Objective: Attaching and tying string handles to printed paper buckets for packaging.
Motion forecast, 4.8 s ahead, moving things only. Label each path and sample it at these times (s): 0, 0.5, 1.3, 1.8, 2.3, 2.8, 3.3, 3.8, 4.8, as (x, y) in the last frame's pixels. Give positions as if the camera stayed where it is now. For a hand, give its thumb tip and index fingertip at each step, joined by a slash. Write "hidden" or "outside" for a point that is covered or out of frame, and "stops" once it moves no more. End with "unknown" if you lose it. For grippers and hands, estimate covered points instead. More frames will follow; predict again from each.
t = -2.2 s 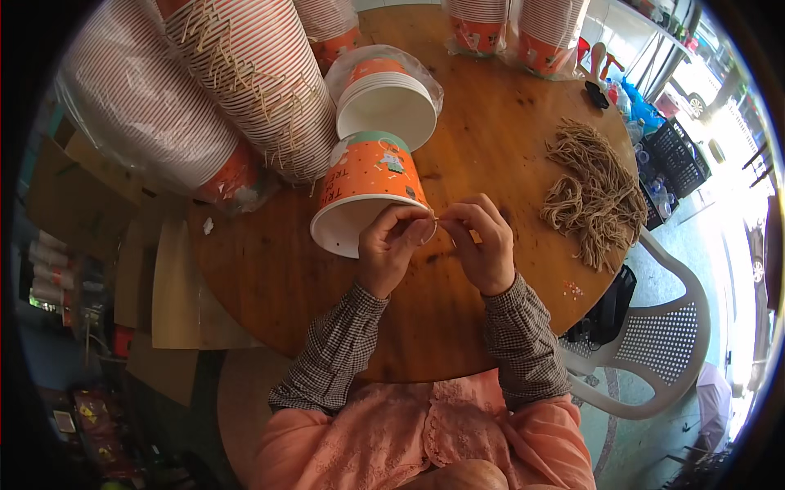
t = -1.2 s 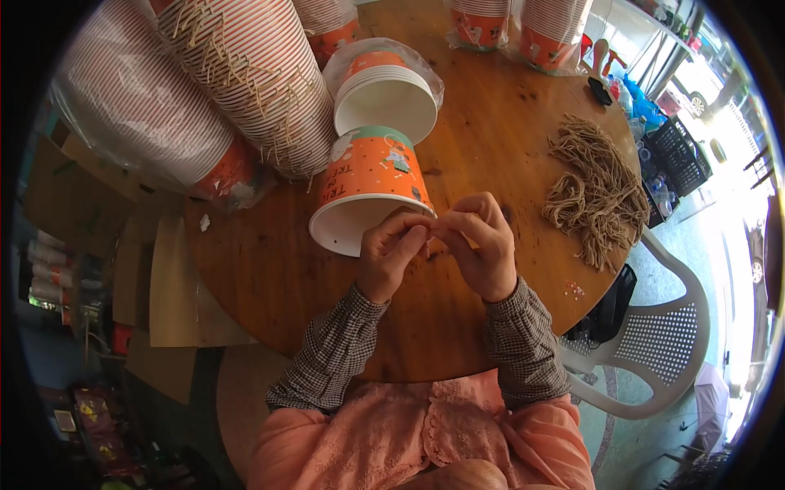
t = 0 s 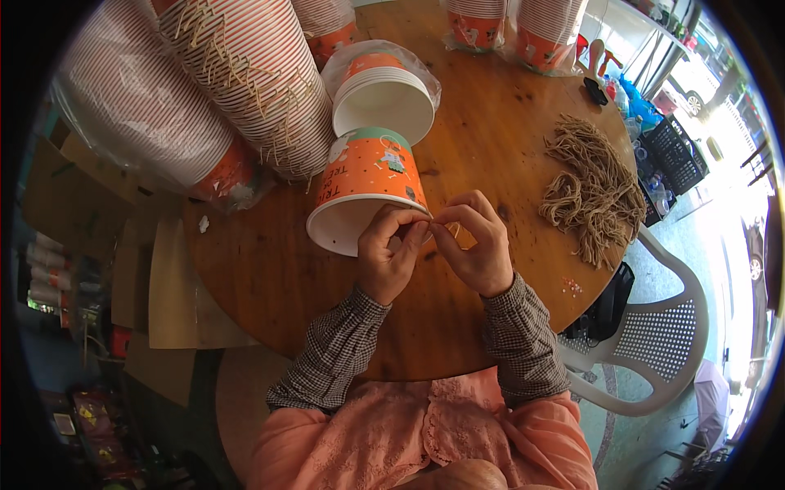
tan twine string: (442, 225) (442, 225) (442, 223) (438, 225) (442, 232) (445, 237) (432, 273) (430, 270) (424, 257)
left hand: (423, 222)/(423, 218) (424, 223)/(424, 215) (419, 223)/(426, 219) (411, 214)/(419, 214) (415, 217)/(423, 215) (421, 220)/(427, 215) (416, 218)/(424, 213) (418, 218)/(423, 211) (404, 210)/(409, 209)
right hand: (439, 230)/(443, 219) (439, 228)/(443, 217) (440, 225)/(443, 215) (435, 226)/(434, 214) (433, 224)/(437, 217) (452, 220)/(446, 231) (435, 224)/(437, 217) (445, 213)/(445, 212) (448, 213)/(448, 215)

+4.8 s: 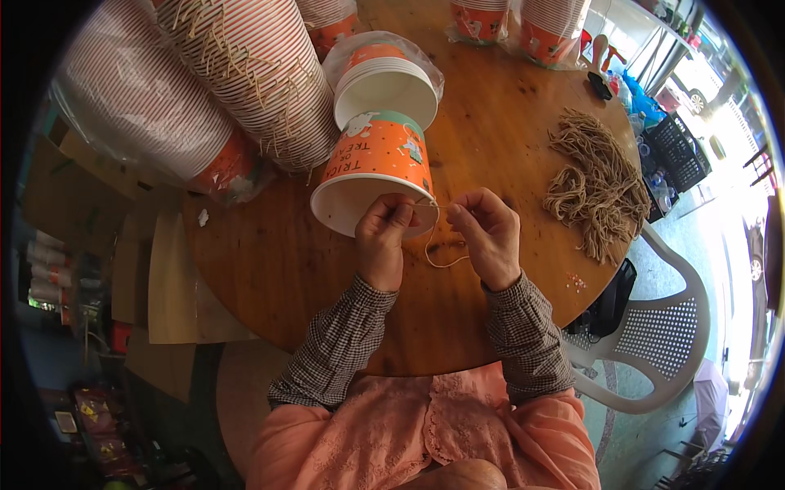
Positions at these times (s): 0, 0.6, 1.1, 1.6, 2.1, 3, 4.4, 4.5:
orange printed paper bucket: (374, 175) (363, 171) (359, 162) (356, 170) (356, 170) (395, 194) (386, 233) (386, 233)
tan twine string: (428, 250) (436, 228) (434, 215) (426, 215) (435, 260) (477, 283) (436, 214) (435, 214)
left hand: (407, 202)/(412, 201) (420, 208)/(415, 196) (408, 201)/(402, 188) (422, 218)/(438, 218) (417, 214)/(423, 214) (346, 193)/(337, 170) (437, 209)/(421, 212) (435, 208)/(421, 210)
right hand: (452, 206)/(453, 208) (454, 209)/(452, 213) (444, 214)/(445, 217) (441, 224)/(444, 219) (438, 288)/(440, 285) (550, 317)/(550, 300) (446, 226)/(447, 218) (445, 228)/(443, 223)

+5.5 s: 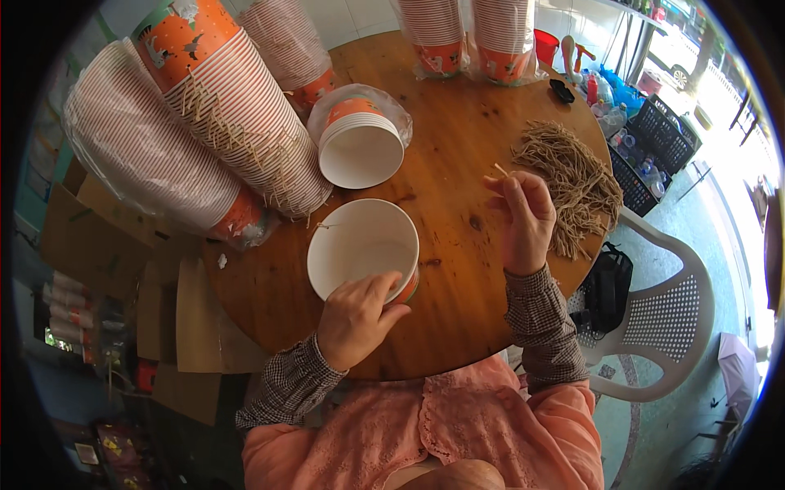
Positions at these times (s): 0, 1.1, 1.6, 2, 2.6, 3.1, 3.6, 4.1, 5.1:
orange printed paper bucket: (364, 251) (381, 254) (384, 255) (402, 240) (362, 241) (338, 239) stops
tan twine string: (472, 190) (422, 233) (429, 235) (445, 256) (384, 231) (370, 226) (372, 227) (383, 253) (379, 258)
left hand: (404, 304)/(396, 274) (386, 283)/(385, 258) (399, 293)/(402, 275) (398, 300)/(400, 293) (383, 279)/(379, 275) (376, 261)/(373, 258) (369, 265)/(366, 257) (368, 268)/(368, 258) (380, 270)/(381, 266)
right hand: (509, 182)/(505, 176) (414, 289)/(419, 284) (415, 291)/(420, 282) (460, 252)/(461, 242) (392, 258)/(394, 248) (382, 269)/(375, 245) (383, 259)/(379, 250) (396, 256)/(390, 245) (407, 290)/(410, 261)

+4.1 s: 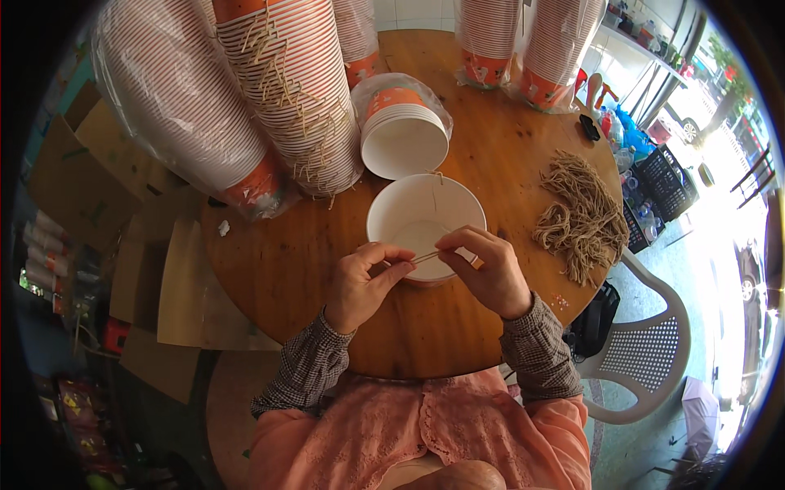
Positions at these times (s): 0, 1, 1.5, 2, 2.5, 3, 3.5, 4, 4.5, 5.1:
tan twine string: (430, 251) (425, 256) (427, 254) (447, 264) (441, 228) (443, 232) (444, 233) (445, 235) (441, 239) (449, 243)
left hand: (409, 264)/(409, 253) (424, 269)/(423, 264) (427, 267)/(425, 266) (425, 272)/(421, 267) (417, 268)/(422, 257) (417, 265)/(417, 245) (407, 267)/(405, 253) (409, 267)/(410, 261) (407, 265)/(415, 270) (415, 282)/(417, 278)
right hand: (446, 257)/(443, 245) (447, 292)/(459, 264) (443, 276)/(449, 268) (479, 262)/(481, 257) (436, 281)/(435, 273) (433, 271)/(431, 259) (423, 274)/(428, 269) (428, 272)/(434, 268) (427, 279)/(429, 271) (440, 276)/(439, 272)

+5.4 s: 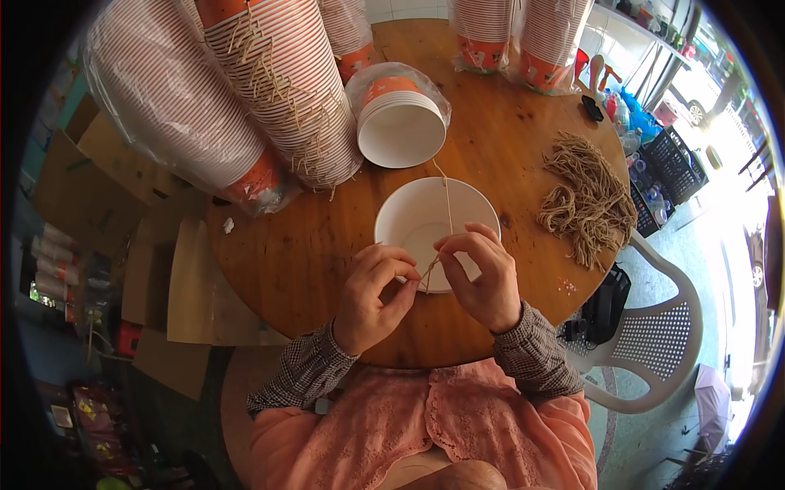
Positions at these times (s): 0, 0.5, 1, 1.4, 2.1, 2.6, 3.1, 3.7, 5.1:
orange printed paper bucket: (437, 234) (437, 234) (437, 234) (439, 245) (446, 244) (427, 223) (395, 226) outside outside
tan twine string: (450, 227) (447, 225) (450, 228) (455, 236) (516, 214) (438, 272) (434, 183) hidden hidden
left hand: (415, 279)/(414, 276) (423, 287)/(422, 284) (437, 274)/(429, 259) (431, 278)/(430, 271) (418, 297)/(419, 294) (409, 270)/(410, 261) (368, 270)/(367, 263) outside outside
right hand: (448, 256)/(450, 251) (456, 247)/(459, 242) (444, 260)/(444, 253) (454, 279)/(437, 262) (530, 232)/(528, 221) (473, 310)/(461, 294) (491, 277)/(486, 268) (441, 210)/(439, 205) (444, 207)/(444, 205)

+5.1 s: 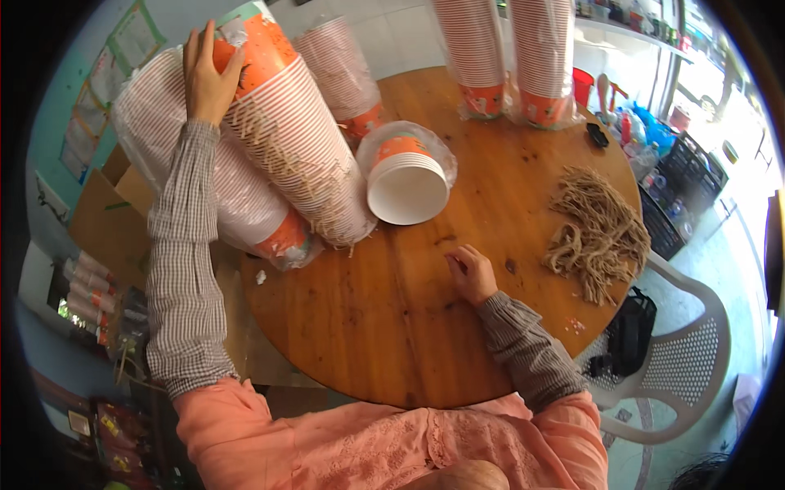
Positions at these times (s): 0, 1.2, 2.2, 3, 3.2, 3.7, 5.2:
orange printed paper bucket: (408, 194) (418, 195) (414, 214) (415, 234) (406, 226) stops
tan twine string: hidden hidden hidden hidden (574, 206) (506, 250) (490, 253)
left hand: (247, 47)/(218, 22) (391, 217)/(382, 216) (390, 234)/(381, 220) (381, 254)/(373, 236) (378, 248)/(369, 232) (417, 268)/(414, 269) (423, 272)/(420, 269)
right hand: (451, 259)/(451, 257) (451, 194)/(460, 193) (461, 214)/(461, 205) (561, 198)/(563, 196) (552, 195)/(553, 193) (444, 259)/(443, 257) (435, 271)/(438, 268)

